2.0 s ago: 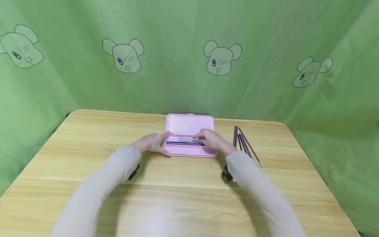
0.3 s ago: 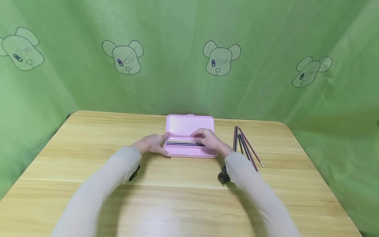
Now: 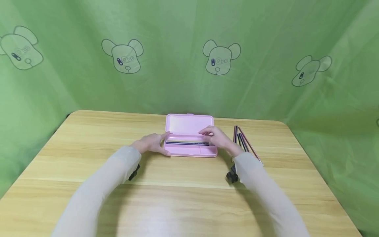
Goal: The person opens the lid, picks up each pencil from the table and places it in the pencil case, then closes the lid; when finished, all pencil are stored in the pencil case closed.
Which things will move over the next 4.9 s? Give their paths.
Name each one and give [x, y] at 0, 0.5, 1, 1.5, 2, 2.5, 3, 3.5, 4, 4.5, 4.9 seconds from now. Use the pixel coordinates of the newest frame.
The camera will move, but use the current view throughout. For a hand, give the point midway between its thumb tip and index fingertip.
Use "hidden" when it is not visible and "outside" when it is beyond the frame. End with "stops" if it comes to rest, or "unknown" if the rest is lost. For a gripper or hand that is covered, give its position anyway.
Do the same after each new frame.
red striped pencil: [250, 145] [250, 145] [250, 145] [250, 145] [251, 146] [251, 146] [248, 140] [237, 139] [227, 138] [210, 139] [200, 139]
right hand: [210, 135] [231, 133] [246, 134] [255, 140] [258, 145] [259, 145] [259, 142] [250, 140] [238, 139] [222, 139] [211, 139]

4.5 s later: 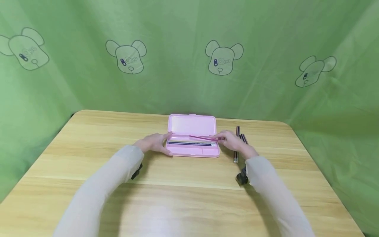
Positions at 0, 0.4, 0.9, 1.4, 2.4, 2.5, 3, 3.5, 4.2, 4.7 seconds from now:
red striped pencil: [212, 140] [202, 139] [192, 139] stops
right hand: [224, 139] [214, 139] [205, 138] [203, 139] [213, 138] [214, 139] [223, 140] [239, 143] [255, 146] [259, 150]

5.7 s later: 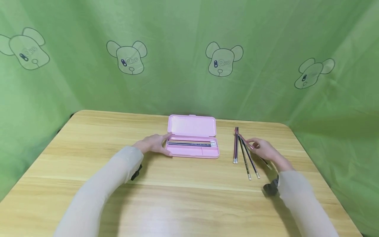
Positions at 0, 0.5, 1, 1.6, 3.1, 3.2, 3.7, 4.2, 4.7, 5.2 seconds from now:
red striped pencil: [252, 148] [236, 140] [216, 136] [194, 138] [191, 139] stops
right hand: [256, 145] [243, 139] [224, 137] [204, 137] [219, 136] [221, 137] [230, 140] [242, 142] [251, 145] [255, 150]

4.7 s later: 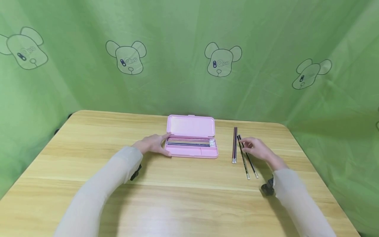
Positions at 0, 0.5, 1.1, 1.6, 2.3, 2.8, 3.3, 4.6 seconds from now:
dark blue pencil: [248, 157] [249, 157] [248, 155] [250, 150] [234, 142] [221, 140] [207, 139] [190, 141]
right hand: [249, 145] [253, 149] [253, 150] [255, 146] [242, 141] [230, 140] [217, 139] [201, 144]

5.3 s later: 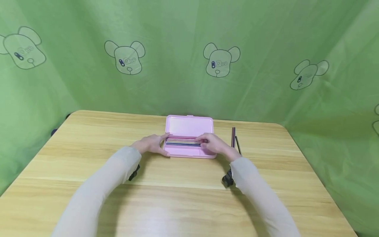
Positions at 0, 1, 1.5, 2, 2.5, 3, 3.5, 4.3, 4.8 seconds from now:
black patterned pencil: [240, 153] [240, 153] [241, 157] [243, 157] [244, 156] [243, 148] [230, 143] [199, 142] [188, 141]
right hand: [207, 142] [240, 144] [246, 148] [247, 149] [249, 148] [247, 142] [235, 140] [208, 141] [197, 142]

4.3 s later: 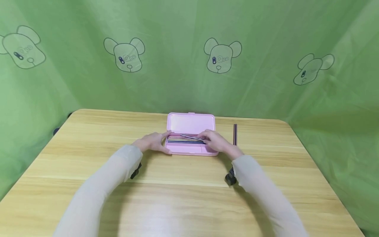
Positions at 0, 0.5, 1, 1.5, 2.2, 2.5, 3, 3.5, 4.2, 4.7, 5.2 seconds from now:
black patterned pencil: [200, 140] [189, 138] [190, 139] stops
right hand: [210, 139] [199, 140] [197, 140] [197, 140] [200, 138] [206, 138] [220, 138] [233, 138] [241, 140] [246, 141] [247, 142]

